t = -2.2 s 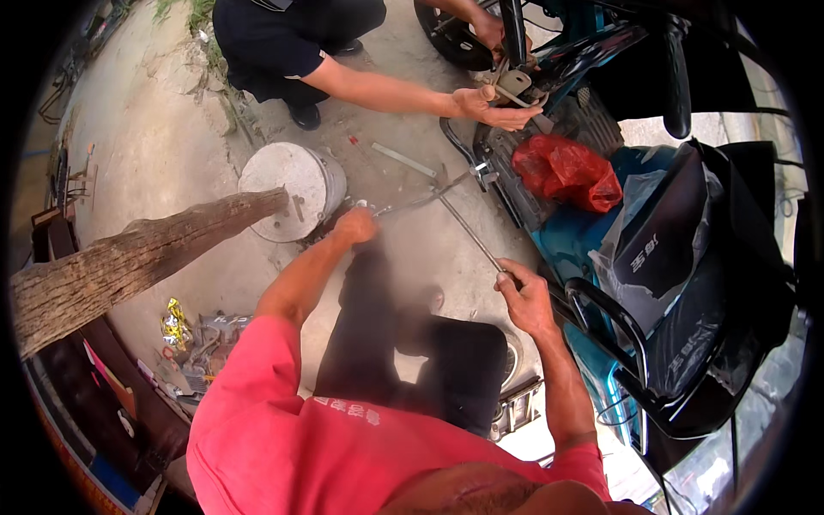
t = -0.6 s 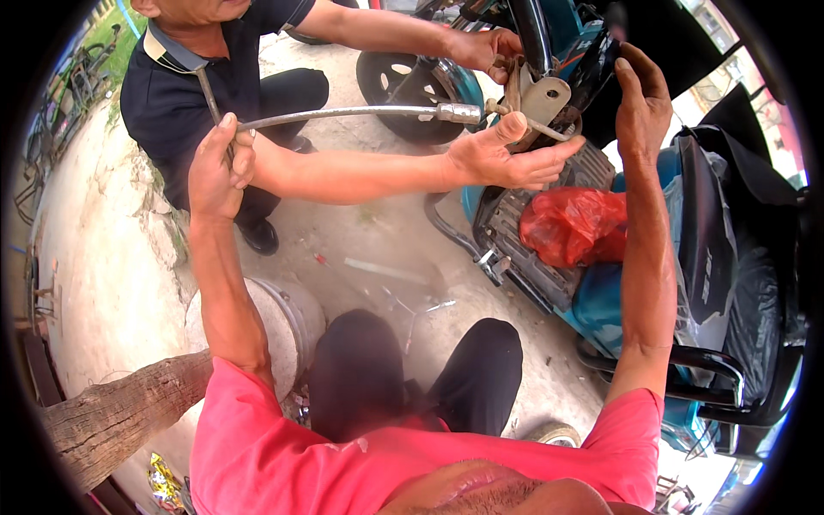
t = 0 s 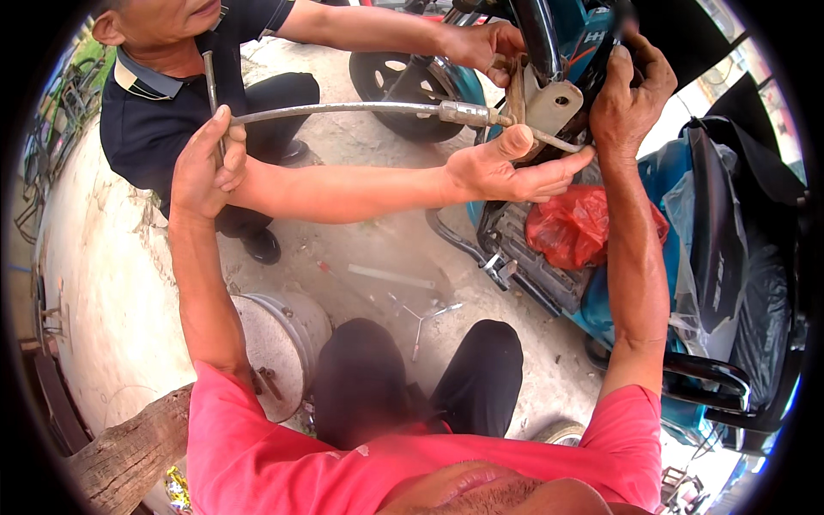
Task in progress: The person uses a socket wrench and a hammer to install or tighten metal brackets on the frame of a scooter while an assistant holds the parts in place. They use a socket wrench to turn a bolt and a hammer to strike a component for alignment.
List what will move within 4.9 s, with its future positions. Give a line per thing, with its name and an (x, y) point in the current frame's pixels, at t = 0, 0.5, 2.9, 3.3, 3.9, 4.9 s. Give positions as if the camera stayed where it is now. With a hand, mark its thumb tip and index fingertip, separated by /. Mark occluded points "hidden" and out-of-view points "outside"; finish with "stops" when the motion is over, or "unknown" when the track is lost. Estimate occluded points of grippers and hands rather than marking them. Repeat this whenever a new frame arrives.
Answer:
long T-handle socket wrench: (354, 107) (353, 93) (395, 295) (395, 295) hidden hidden
chrome Y-shaped socket wrench: (422, 318) (422, 318) (422, 318) (419, 314) (361, 285) (324, 81)
left hand: (216, 109)/(238, 129) (209, 82)/(231, 99) (365, 309)/(358, 311) (418, 327)/(416, 316) (368, 274)/(361, 276) (325, 63)/(334, 92)

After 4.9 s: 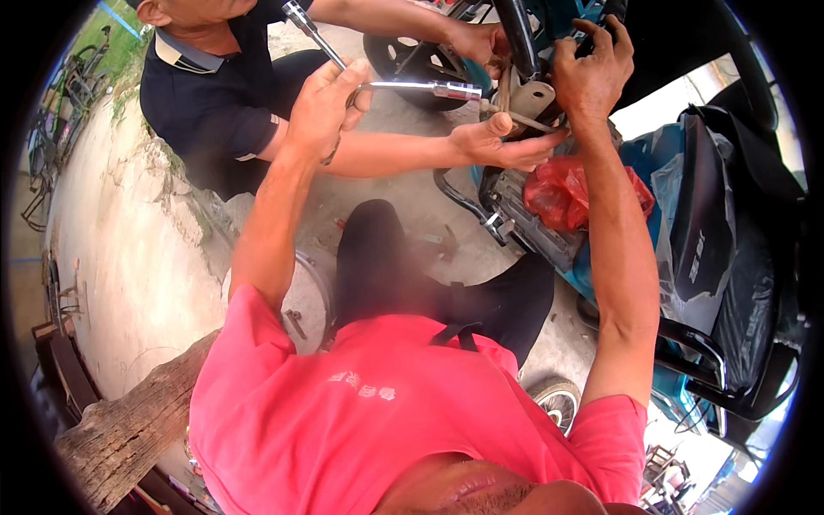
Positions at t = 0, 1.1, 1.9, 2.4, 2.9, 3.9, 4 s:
chrome Y-shaped socket wrench: (363, 85) (371, 92) (379, 81) (379, 89) (380, 85) (385, 84) (388, 85)
left hand: (354, 59)/(361, 82) (354, 56)/(354, 80) (395, 85)/(405, 76) (386, 97)/(403, 69) (357, 78)/(380, 75) (374, 129)/(384, 85) (376, 128)/(383, 88)

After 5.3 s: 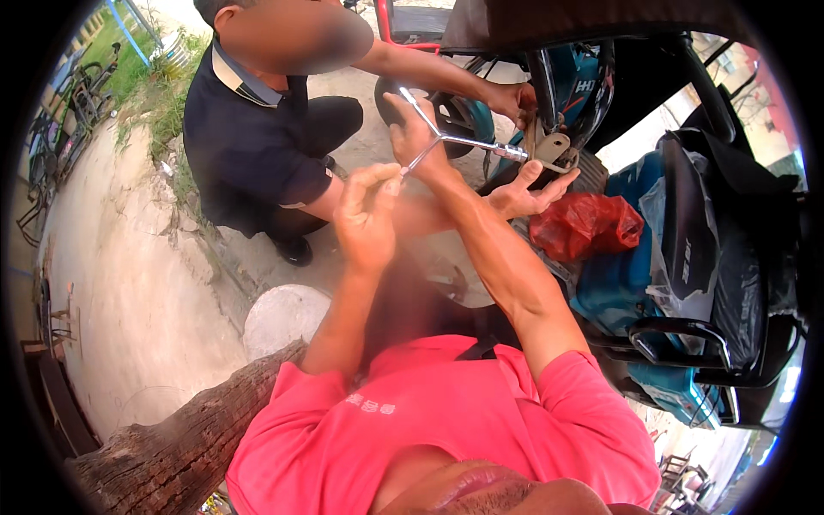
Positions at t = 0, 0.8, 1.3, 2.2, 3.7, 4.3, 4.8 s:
left hand: (393, 183)/(393, 170) (374, 188)/(374, 171) (391, 116)/(401, 118) (380, 175)/(392, 162) (388, 167)/(395, 157) (383, 166)/(392, 160) (402, 82)/(410, 82)
right hand: (397, 128)/(391, 97) (387, 85)/(394, 101) (373, 173)/(372, 153) (422, 184)/(430, 192) (403, 153)/(402, 127) (403, 54)/(424, 55) (380, 201)/(383, 178)

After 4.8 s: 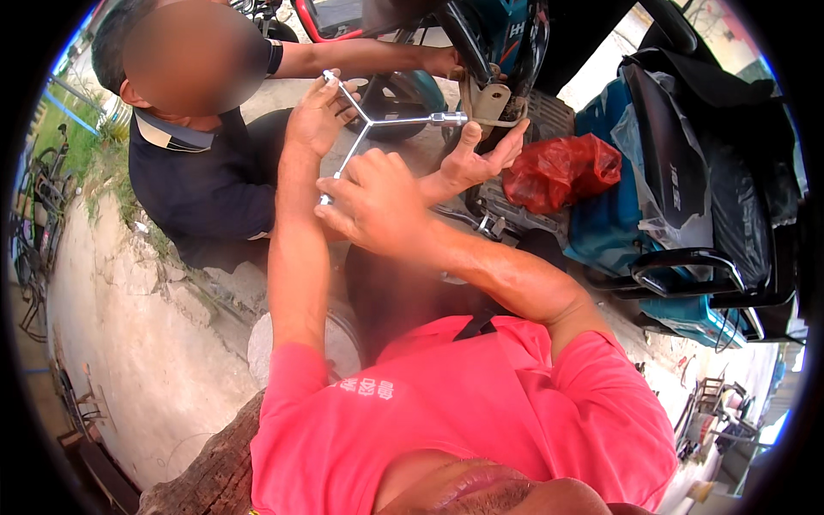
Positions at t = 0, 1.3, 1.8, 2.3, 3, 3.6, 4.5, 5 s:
chrome Y-shaped socket wrench: (369, 124) (371, 112) (372, 122) (376, 125) (338, 90) (366, 71) (395, 77) (364, 85)
left hand: (329, 78)/(340, 75) (323, 179)/(336, 171) (316, 62)/(338, 59) (336, 114)/(334, 93) (337, 70)/(349, 76) (370, 49)/(377, 60) (332, 87)/(343, 65) (312, 44)/(321, 43)
right hand: (330, 207)/(326, 183) (328, 44)/(337, 48) (335, 207)/(334, 184) (353, 147)/(340, 125) (413, 222)/(406, 202) (501, 125)/(493, 115) (284, 85)/(286, 75) (328, 183)/(319, 171)

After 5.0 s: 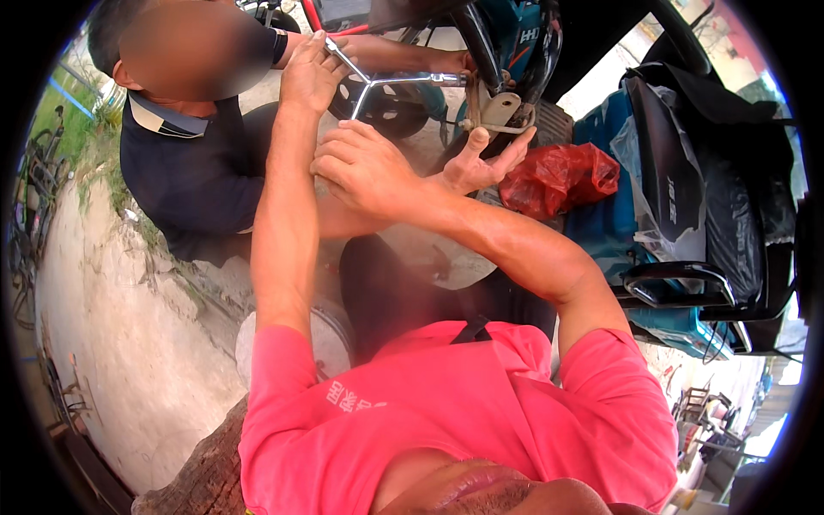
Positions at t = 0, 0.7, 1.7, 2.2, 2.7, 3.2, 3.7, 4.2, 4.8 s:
chrome Y-shaped socket wrench: (369, 81) (373, 85) (417, 79) (379, 80) (355, 89) (377, 94) (374, 80) (376, 85) (374, 97)
left hand: (318, 35)/(328, 36) (317, 118)/(330, 101) (326, 70)/(341, 66) (320, 31)/(327, 28) (306, 58)/(320, 45) (314, 54)/(323, 55) (336, 130)/(343, 124) (316, 9)/(333, 6) (313, 70)/(323, 58)
right hand: (327, 180)/(319, 167) (371, 145)/(369, 140) (314, 112)/(322, 91) (353, 133)/(353, 130) (361, 87)/(365, 72) (322, 88)/(324, 92) (323, 22)/(334, 40) (347, 155)/(350, 143) (363, 131)/(359, 139)

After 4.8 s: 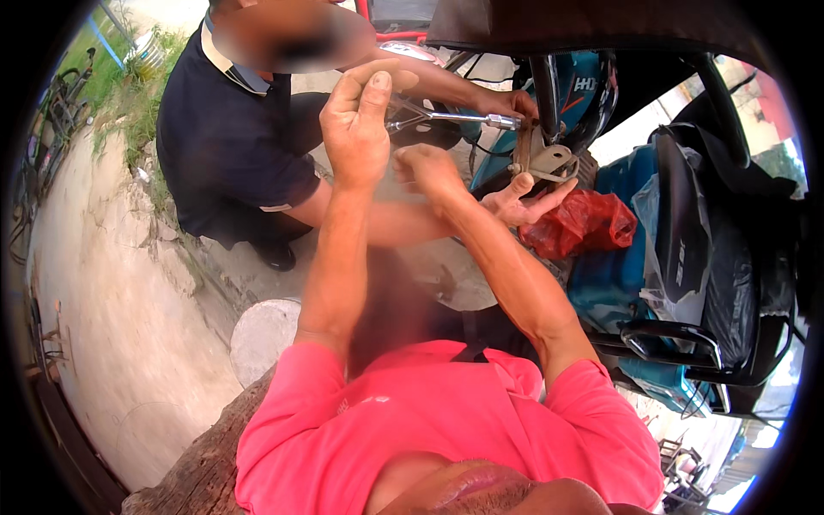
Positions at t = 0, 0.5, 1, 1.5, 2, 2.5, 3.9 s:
chrome Y-shaped socket wrench: (429, 116) (433, 110) (481, 116) (432, 109) (429, 103) (419, 106) (430, 106)
left hand: (381, 76)/(392, 66) (393, 101)/(403, 89) (391, 86)/(406, 101) (386, 45)/(411, 51) (368, 141)/(386, 136) (375, 133)/(391, 136) (369, 134)/(393, 125)
right hand: (407, 145)/(400, 152) (376, 70)/(384, 90) (380, 79)/(387, 97) (375, 140)/(375, 118) (398, 142)/(400, 143) (407, 17)/(390, 41) (395, 121)/(399, 109)

